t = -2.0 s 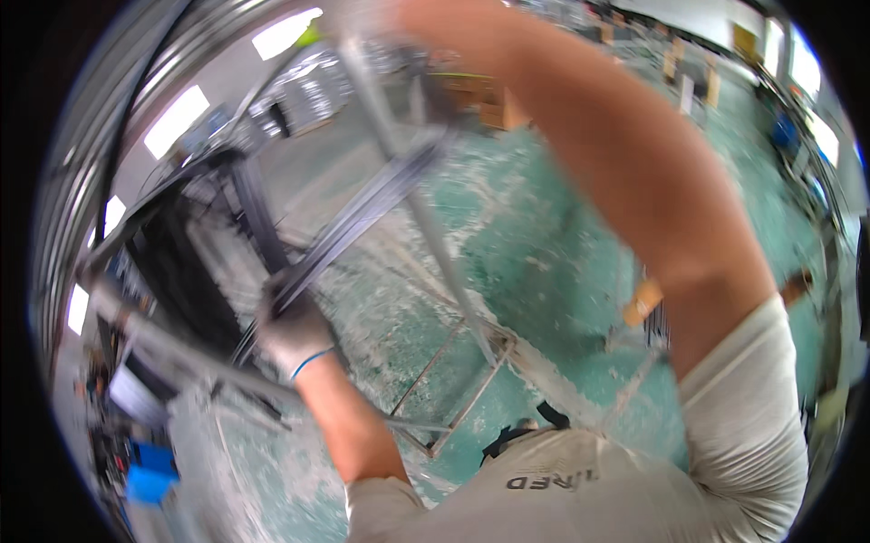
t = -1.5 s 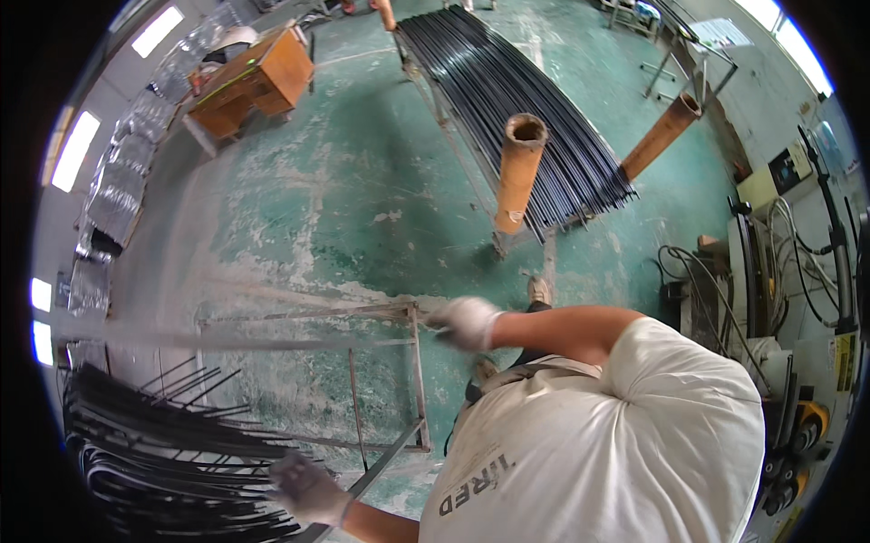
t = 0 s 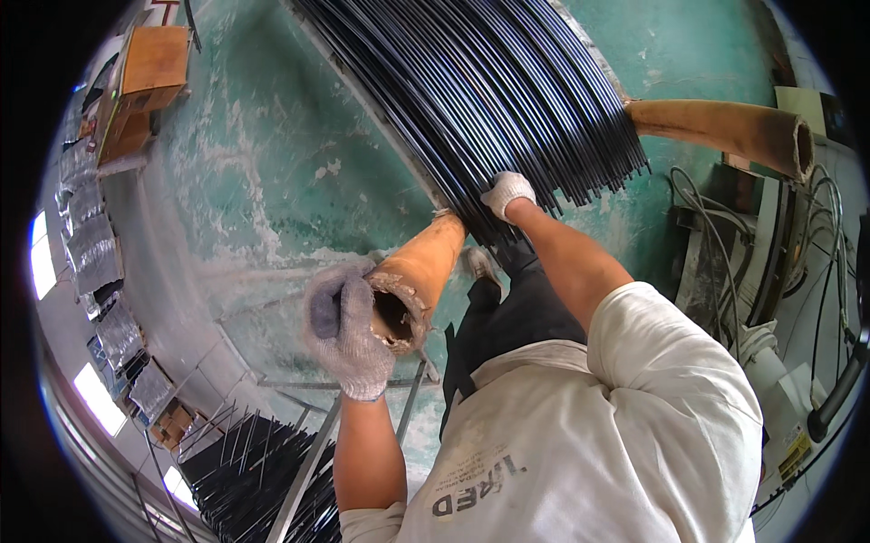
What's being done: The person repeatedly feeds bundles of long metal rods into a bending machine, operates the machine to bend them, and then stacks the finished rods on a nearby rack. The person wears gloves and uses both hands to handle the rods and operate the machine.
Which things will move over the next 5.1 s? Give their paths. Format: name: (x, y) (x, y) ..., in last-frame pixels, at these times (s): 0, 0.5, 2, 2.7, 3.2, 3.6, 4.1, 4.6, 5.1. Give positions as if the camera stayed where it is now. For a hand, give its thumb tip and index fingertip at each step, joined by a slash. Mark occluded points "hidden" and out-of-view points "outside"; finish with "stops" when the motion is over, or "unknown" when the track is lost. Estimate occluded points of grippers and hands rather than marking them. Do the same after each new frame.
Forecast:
bundle of black metal rods: (415, 102) (409, 88) (673, 467) (719, 465) (728, 451) (721, 450) (720, 422) (727, 443) (742, 407)
left hand: (359, 281)/(355, 272) (349, 274)/(353, 271) (714, 479)/(723, 467) (801, 377)/(795, 379) (787, 387)/(783, 391) (806, 350)/(802, 352) (799, 356)/(798, 361) (781, 400)/(777, 401) (831, 276)/(830, 279)
right hand: (485, 196)/(496, 188) (495, 195)/(521, 187) (640, 476)/(653, 464) (686, 496)/(689, 490) (703, 480)/(704, 476) (698, 483)/(701, 472) (668, 472)/(665, 466) (666, 452)/(664, 447) (642, 423)/(638, 420)

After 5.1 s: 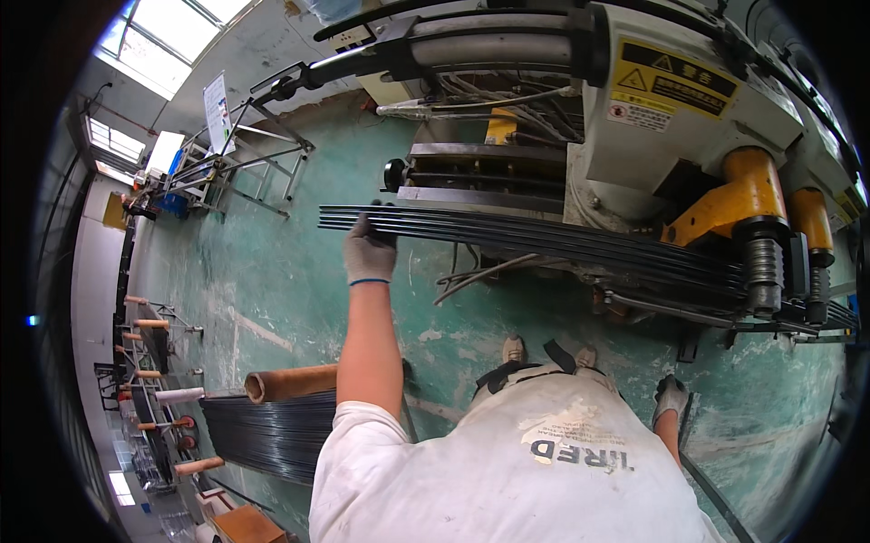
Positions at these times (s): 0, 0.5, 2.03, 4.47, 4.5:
bundle of black metal rods: (625, 251) (622, 256) (694, 277) (803, 289) (802, 288)
left hand: (361, 214)/(372, 203) (326, 210)/(331, 200) (524, 252)/(543, 258) unknown
right hand: (670, 375)/(666, 377) (653, 399)/(651, 404) (691, 357)/(691, 357) (787, 260)/(791, 251) (785, 259)/(789, 250)

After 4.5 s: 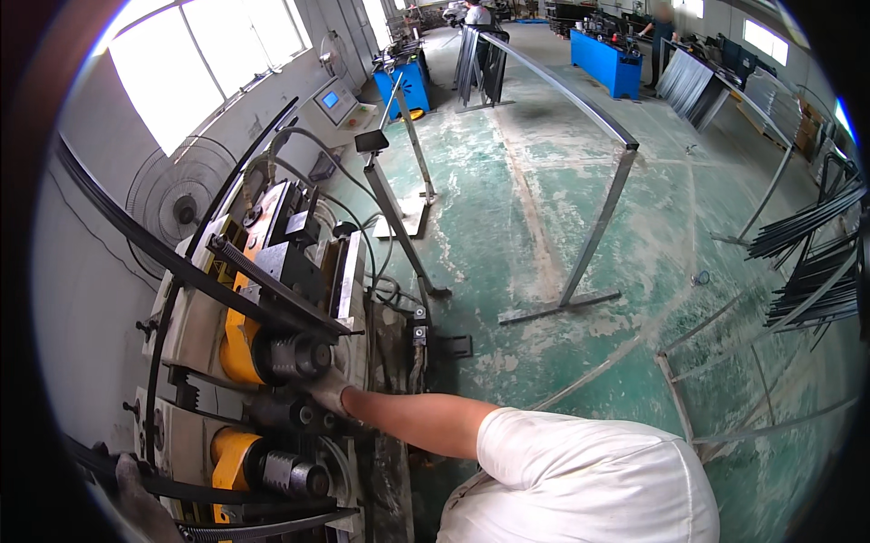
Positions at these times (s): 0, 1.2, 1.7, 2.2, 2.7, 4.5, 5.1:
bundle of black metal rods: (292, 400) (301, 430) (308, 428) (309, 432) (320, 438) hidden (851, 197)
left hand: (122, 457)/(106, 446) (138, 495)/(136, 491) (156, 519)/(138, 492) (159, 540)/(153, 513) (172, 532)/(159, 524) (852, 293)/(851, 292) (845, 237)/(845, 261)
right hand: (292, 383)/(288, 366) (304, 390)/(305, 386) (313, 387)/(309, 389) (316, 388)/(312, 383) (328, 378)/(324, 378) unknown

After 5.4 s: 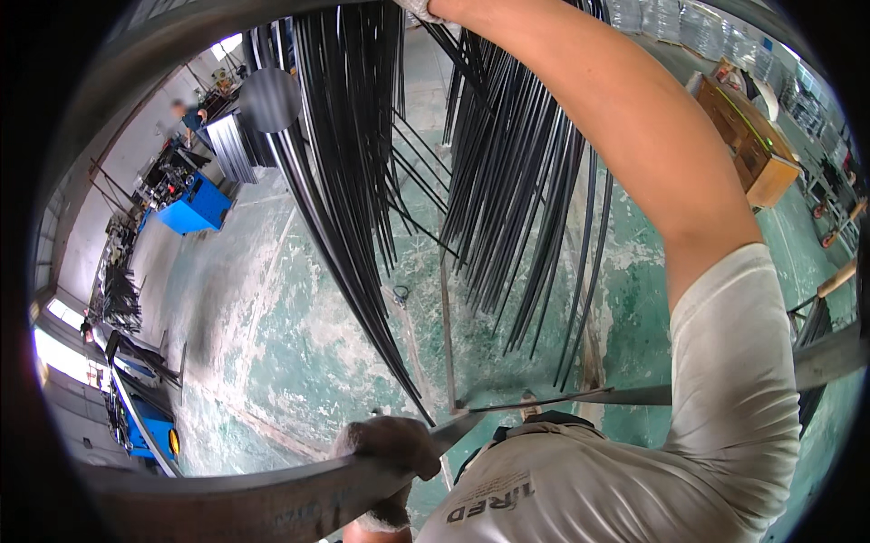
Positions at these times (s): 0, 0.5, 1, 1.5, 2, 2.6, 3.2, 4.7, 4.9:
bundle of black metal rods: hidden hidden hidden hidden hidden hidden (746, 456) (723, 517) outside
stack of bent black rods: (428, 122) (427, 85) (433, 61) (433, 61) (433, 61) (433, 61) (433, 61) hidden hidden
left hand: (378, 476)/(404, 439) (417, 465)/(409, 450) (391, 429)/(398, 434) (424, 384)/(416, 370) (470, 385)/(464, 380) (774, 495)/(774, 488) (773, 493)/(770, 492) outside (698, 528)/(686, 536)
right hand: outside outside (501, 101)/(516, 80) (616, 481)/(624, 472) outside (699, 488)/(704, 503) (695, 498)/(690, 500) outside outside

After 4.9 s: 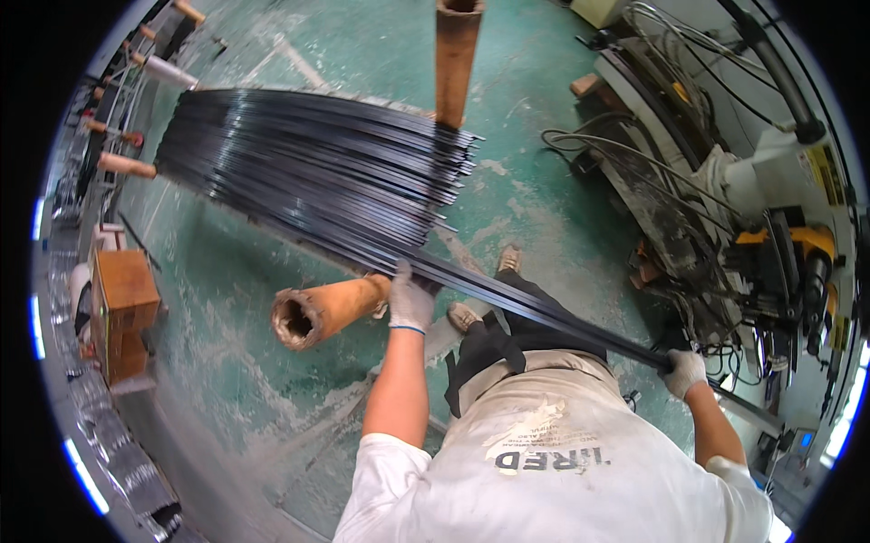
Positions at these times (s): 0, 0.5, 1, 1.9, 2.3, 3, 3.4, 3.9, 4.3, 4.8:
bundle of black metal rods: (428, 269) (573, 278) (714, 254) (748, 255) (768, 270) (804, 264) (775, 249) (809, 200) (817, 206) (837, 223)
left hand: (399, 258)/(420, 257) (521, 159)/(524, 153) (774, 156)/(770, 152) (751, 149)/(754, 160) (719, 99)/(726, 108) (747, 135)/(751, 142) (759, 160)/(759, 166) (650, 17)/(662, 27) outside/(641, 8) outside
right hand: (654, 369)/(659, 363) (706, 377)/(706, 373) (758, 354)/(759, 347) (788, 324)/(782, 317) (788, 323)/(781, 311) (756, 353)/(749, 348) (755, 306)/(754, 302) (834, 199)/(838, 181) (785, 188)/(786, 168) (681, 326)/(674, 332)

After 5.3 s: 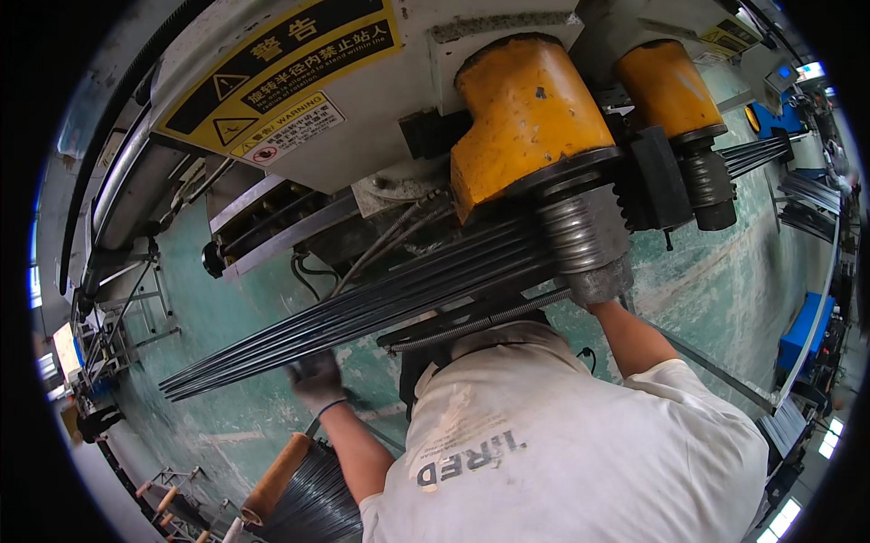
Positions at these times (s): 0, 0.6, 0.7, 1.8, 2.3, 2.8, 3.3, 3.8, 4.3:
bundle of black metal rods: (530, 251) (530, 251) (530, 251) (667, 259) (660, 261) (657, 249) (655, 247) (651, 243) (644, 239)
left hand: (282, 364)/(292, 341) (307, 344)/(326, 332) (307, 344)/(327, 330) (83, 370)/(78, 298) unknown
right hand: (563, 269)/(565, 265) (564, 331)/(567, 325) (573, 313)/(576, 304) (650, 155)/(637, 142) (656, 159)/(647, 144) (657, 151)/(650, 142) (652, 155)/(646, 141) (648, 152)/(640, 137) (616, 156)/(612, 147)

